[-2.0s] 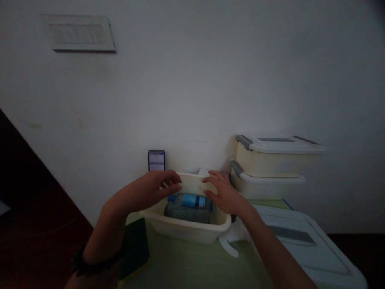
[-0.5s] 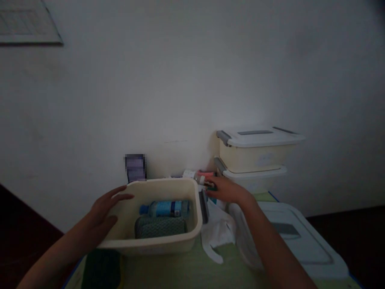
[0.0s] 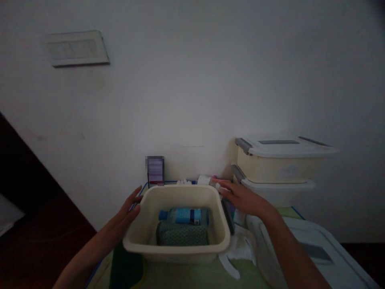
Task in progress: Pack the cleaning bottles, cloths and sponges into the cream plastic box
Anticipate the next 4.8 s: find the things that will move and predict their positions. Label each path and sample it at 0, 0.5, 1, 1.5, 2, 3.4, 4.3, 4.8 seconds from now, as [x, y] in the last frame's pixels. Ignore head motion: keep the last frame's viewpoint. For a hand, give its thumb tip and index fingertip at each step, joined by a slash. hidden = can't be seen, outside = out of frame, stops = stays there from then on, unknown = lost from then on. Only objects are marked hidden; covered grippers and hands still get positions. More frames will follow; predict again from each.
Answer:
large yellow-green sponge: [128, 267] [123, 259] [158, 163] [192, 175] [194, 182] [194, 189] stops
left hand: [136, 208]/[141, 188] [125, 262]/[133, 240] [157, 167]/[153, 160] [185, 200]/[179, 158] [185, 211]/[179, 167] [188, 207]/[189, 170] [184, 207]/[186, 168] [180, 194]/[187, 182]
right hand: [218, 192]/[212, 185] [226, 207]/[215, 191] [210, 194]/[207, 184] [207, 175]/[204, 161] [205, 208]/[209, 162] [201, 202]/[201, 173] [203, 202]/[201, 175] [202, 199]/[194, 182]

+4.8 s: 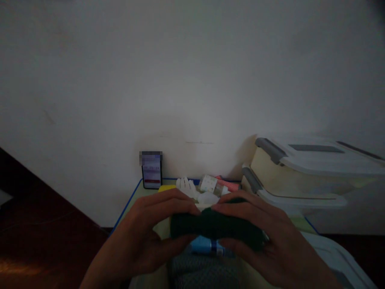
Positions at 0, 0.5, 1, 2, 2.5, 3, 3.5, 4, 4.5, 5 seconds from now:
large yellow-green sponge: [217, 226] [203, 219] [208, 224] [213, 232] [204, 232] [187, 257] [167, 271] [163, 270] [165, 265] [165, 265]
left hand: [190, 231]/[203, 217] [184, 238]/[196, 201] [193, 253]/[197, 196] [199, 246]/[202, 214] [187, 245]/[201, 208] [166, 216]/[174, 203] [165, 210]/[169, 217] [164, 211]/[168, 217] [164, 208]/[164, 217] [165, 185]/[165, 191]
right hand: [224, 240]/[213, 215] [213, 263]/[206, 194] [213, 258]/[210, 196] [222, 245]/[207, 221] [214, 238]/[206, 211] [197, 274]/[184, 242] [170, 253]/[173, 261] [161, 264]/[162, 272] [177, 250]/[181, 245] [208, 239]/[202, 223]

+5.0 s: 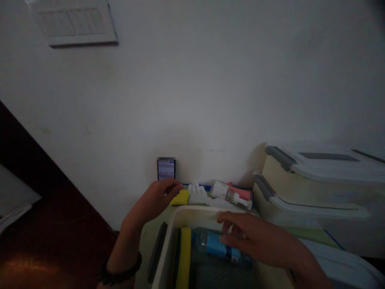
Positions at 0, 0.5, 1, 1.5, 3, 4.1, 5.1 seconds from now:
small yellow-green sponge: [180, 197] [181, 197] [179, 184] [212, 224] [243, 235] [238, 231] [236, 227]
left hand: [183, 187]/[182, 193] [180, 197]/[184, 186] [183, 192]/[178, 178] [212, 230]/[212, 220] [225, 261]/[227, 207] [230, 263]/[234, 212] [221, 242]/[228, 205]
right hand: [224, 237]/[217, 224] [229, 236]/[220, 223] [227, 236]/[219, 224] [235, 234]/[230, 201] [257, 253]/[255, 214] [260, 263]/[251, 224] [252, 261]/[247, 220]

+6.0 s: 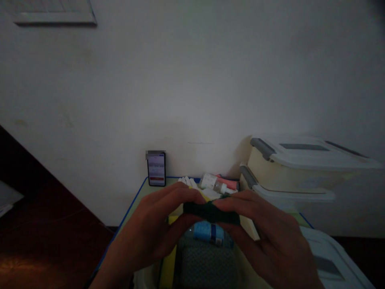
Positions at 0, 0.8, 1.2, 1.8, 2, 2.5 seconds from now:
left hand: [196, 214]/[205, 206] [199, 219]/[209, 199] [197, 220]/[206, 209] [192, 216]/[205, 199] [192, 218]/[205, 204] [199, 225]/[202, 197]
right hand: [223, 223]/[216, 209] [218, 220]/[220, 202] [218, 226]/[220, 210] [219, 230]/[212, 200] [218, 234]/[211, 204] [218, 230]/[219, 212]

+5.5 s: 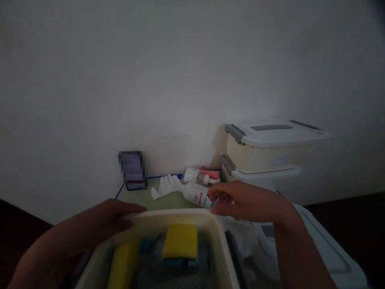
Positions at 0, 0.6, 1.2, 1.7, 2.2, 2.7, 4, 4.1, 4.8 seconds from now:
open cream plastic box: [161, 257] [149, 283] [175, 251] [170, 276] stops
white glove: [167, 186] [167, 186] [167, 186] [167, 186] [165, 192] [152, 184] [196, 223] [200, 223] [173, 253]
left hand: [134, 223]/[148, 220] [129, 224]/[129, 225] [145, 219]/[148, 219] [146, 209]/[144, 223] [153, 206]/[160, 202] [142, 173]/[144, 172] [174, 246]/[175, 196] [164, 219]/[168, 201] [154, 225]/[153, 215]
right hand: [213, 210]/[210, 204] [209, 222]/[204, 210] [209, 199]/[205, 204] [217, 215]/[216, 214] [217, 215]/[217, 216] [214, 212]/[214, 212] [188, 189]/[190, 196] [187, 191]/[191, 198] [192, 252]/[191, 244]

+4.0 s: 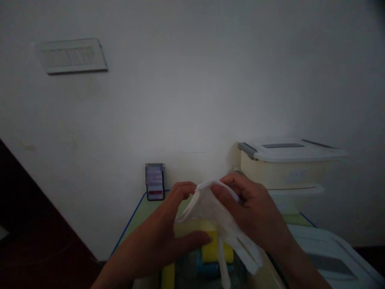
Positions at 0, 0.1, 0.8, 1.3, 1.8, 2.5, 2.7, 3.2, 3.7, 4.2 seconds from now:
white glove: [218, 221] [221, 221] [202, 239] [195, 256] [210, 253] [207, 242] [202, 245] [204, 246] [210, 248] [207, 227]
left hand: [202, 235]/[200, 196] [193, 211]/[194, 199] [188, 211]/[187, 205] [193, 223]/[191, 220] [194, 225]/[201, 220] [184, 224]/[189, 221] [178, 213]/[178, 210] [189, 222]/[192, 206] [186, 233]/[185, 231] [189, 235]/[176, 220]
right hand: [213, 187]/[213, 196] [212, 188]/[213, 198] [220, 227]/[217, 227] [211, 240]/[205, 239] [209, 235]/[210, 235] [215, 217]/[216, 216] [220, 213]/[220, 213] [199, 238]/[205, 223] [214, 227]/[224, 228] [212, 204]/[215, 199]

